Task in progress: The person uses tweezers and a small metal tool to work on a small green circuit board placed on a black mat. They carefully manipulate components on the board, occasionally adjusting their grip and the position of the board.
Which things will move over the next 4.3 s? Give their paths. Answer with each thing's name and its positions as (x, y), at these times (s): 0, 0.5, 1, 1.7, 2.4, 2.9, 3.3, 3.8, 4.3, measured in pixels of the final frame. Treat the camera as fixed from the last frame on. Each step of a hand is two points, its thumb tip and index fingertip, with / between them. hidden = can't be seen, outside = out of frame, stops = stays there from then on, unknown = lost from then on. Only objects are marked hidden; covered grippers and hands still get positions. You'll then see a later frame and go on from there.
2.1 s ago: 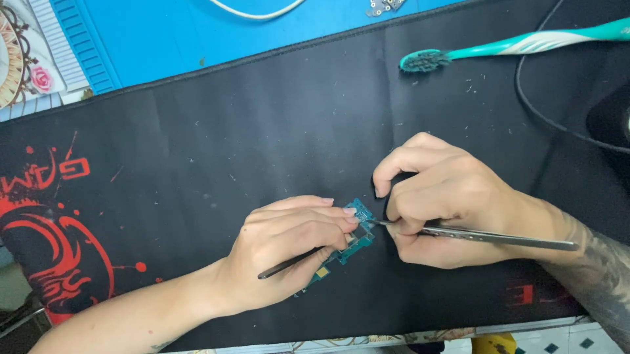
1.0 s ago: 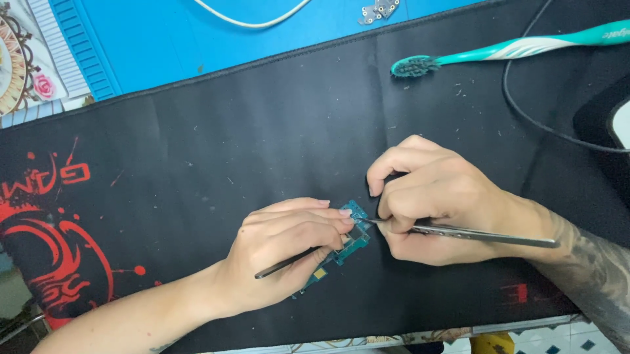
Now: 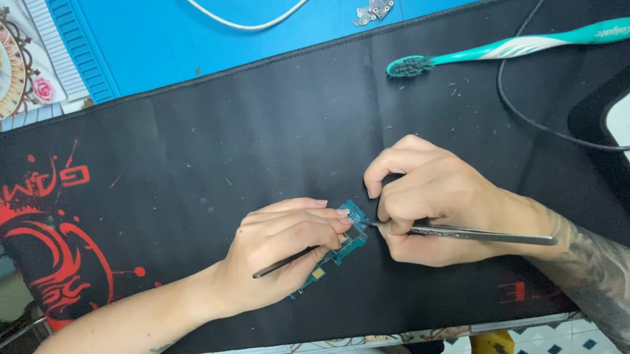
silver metal tweezers: (462, 233) (459, 231) (459, 231) (457, 231) (475, 246) (455, 269) (488, 224) (461, 215) (456, 254)
thin black metal tool: (289, 260) (291, 259) (291, 259) (292, 260) (275, 253) (263, 247) (274, 243) (291, 290) (294, 286)
left hand: (335, 239)/(337, 246) (338, 243)/(339, 247) (337, 242)/(339, 247) (336, 243)/(338, 249) (339, 262)/(337, 265) (327, 254)/(309, 247) (333, 263)/(314, 246) (349, 301)/(340, 300) (349, 294)/(347, 291)
right hand: (383, 220)/(417, 230) (379, 215)/(418, 228) (378, 213)/(416, 232) (376, 216)/(416, 231) (376, 241)/(423, 257) (370, 244)/(401, 262) (405, 202)/(398, 245) (369, 235)/(389, 232) (378, 271)/(397, 276)

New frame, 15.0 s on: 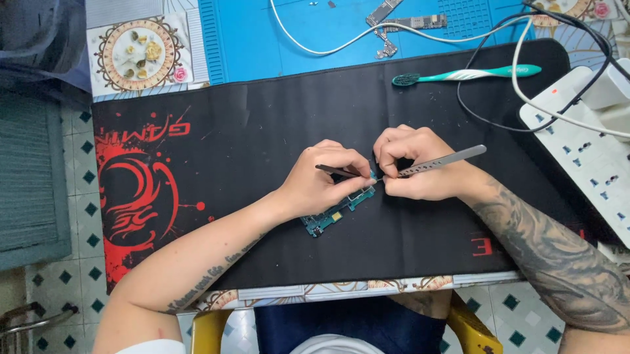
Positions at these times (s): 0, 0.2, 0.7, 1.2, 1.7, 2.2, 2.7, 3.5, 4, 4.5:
silver metal tweezers: (432, 164) (431, 164) (431, 165) (432, 165) (432, 164) (431, 164) (442, 154) (427, 168) (414, 173) (418, 188)
thin black metal tool: (339, 172) (339, 171) (339, 172) (339, 172) (339, 172) (340, 172) (340, 172) (328, 160) stops
left hand: (368, 180)/(370, 177) (369, 180)/(369, 177) (368, 180)/(370, 177) (368, 180)/(370, 177) (367, 180)/(370, 177) (369, 181)/(371, 178) (370, 180)/(369, 176) (362, 165)/(362, 162) stops
right hand: (387, 181)/(395, 181) (386, 183)/(393, 181) (386, 183)/(395, 181) (385, 181)/(395, 181) (385, 179)/(396, 180) (386, 181)/(399, 182) (388, 175)/(403, 175) (385, 158)/(387, 159) (375, 159)/(375, 163) (378, 171)/(391, 181)

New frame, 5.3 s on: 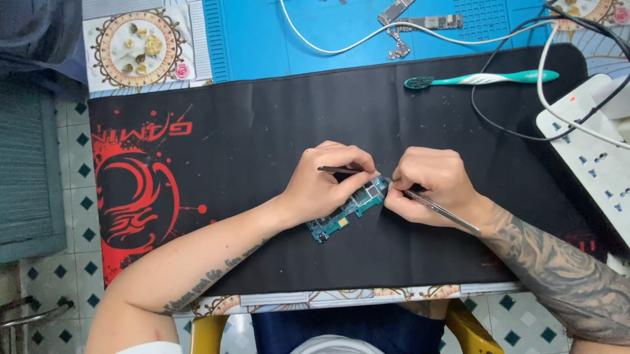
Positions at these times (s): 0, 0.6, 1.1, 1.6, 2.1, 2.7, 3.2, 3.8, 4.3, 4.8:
silver metal tweezers: (431, 205) (430, 207) (430, 208) (429, 209) (428, 209) (428, 210) (426, 214) (426, 216) (440, 194) (438, 200)
right hand: (392, 178)/(404, 194) (389, 181)/(402, 195) (392, 180)/(407, 196) (389, 180)/(403, 196) (387, 181)/(403, 197) (387, 182)/(402, 196) (387, 185)/(405, 202) (388, 186)/(407, 204) (395, 171)/(397, 179) (391, 179)/(399, 186)

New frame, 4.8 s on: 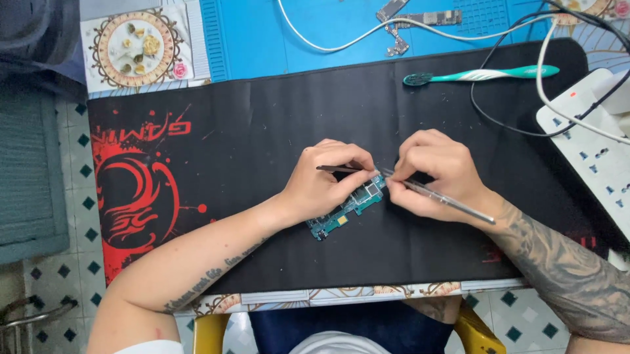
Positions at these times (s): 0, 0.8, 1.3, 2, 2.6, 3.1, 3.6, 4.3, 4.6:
silver metal tweezers: (437, 197) (429, 207) (433, 209) (427, 210) (441, 208) (424, 213) (448, 197) (411, 182) (410, 180)
left hand: (371, 170)/(375, 169) (371, 170)/(374, 169) (370, 171)/(375, 169) (370, 171)/(375, 169) (370, 172)/(375, 168) (370, 171)/(374, 167) (368, 168)/(371, 167) (337, 177)/(343, 183) (339, 175)/(338, 180)
right hand: (390, 176)/(398, 183) (383, 180)/(398, 190) (386, 175)/(406, 193) (385, 180)/(396, 190) (395, 171)/(409, 189) (381, 180)/(394, 191) (404, 163)/(414, 178) (378, 171)/(404, 180) (376, 172)/(394, 177)

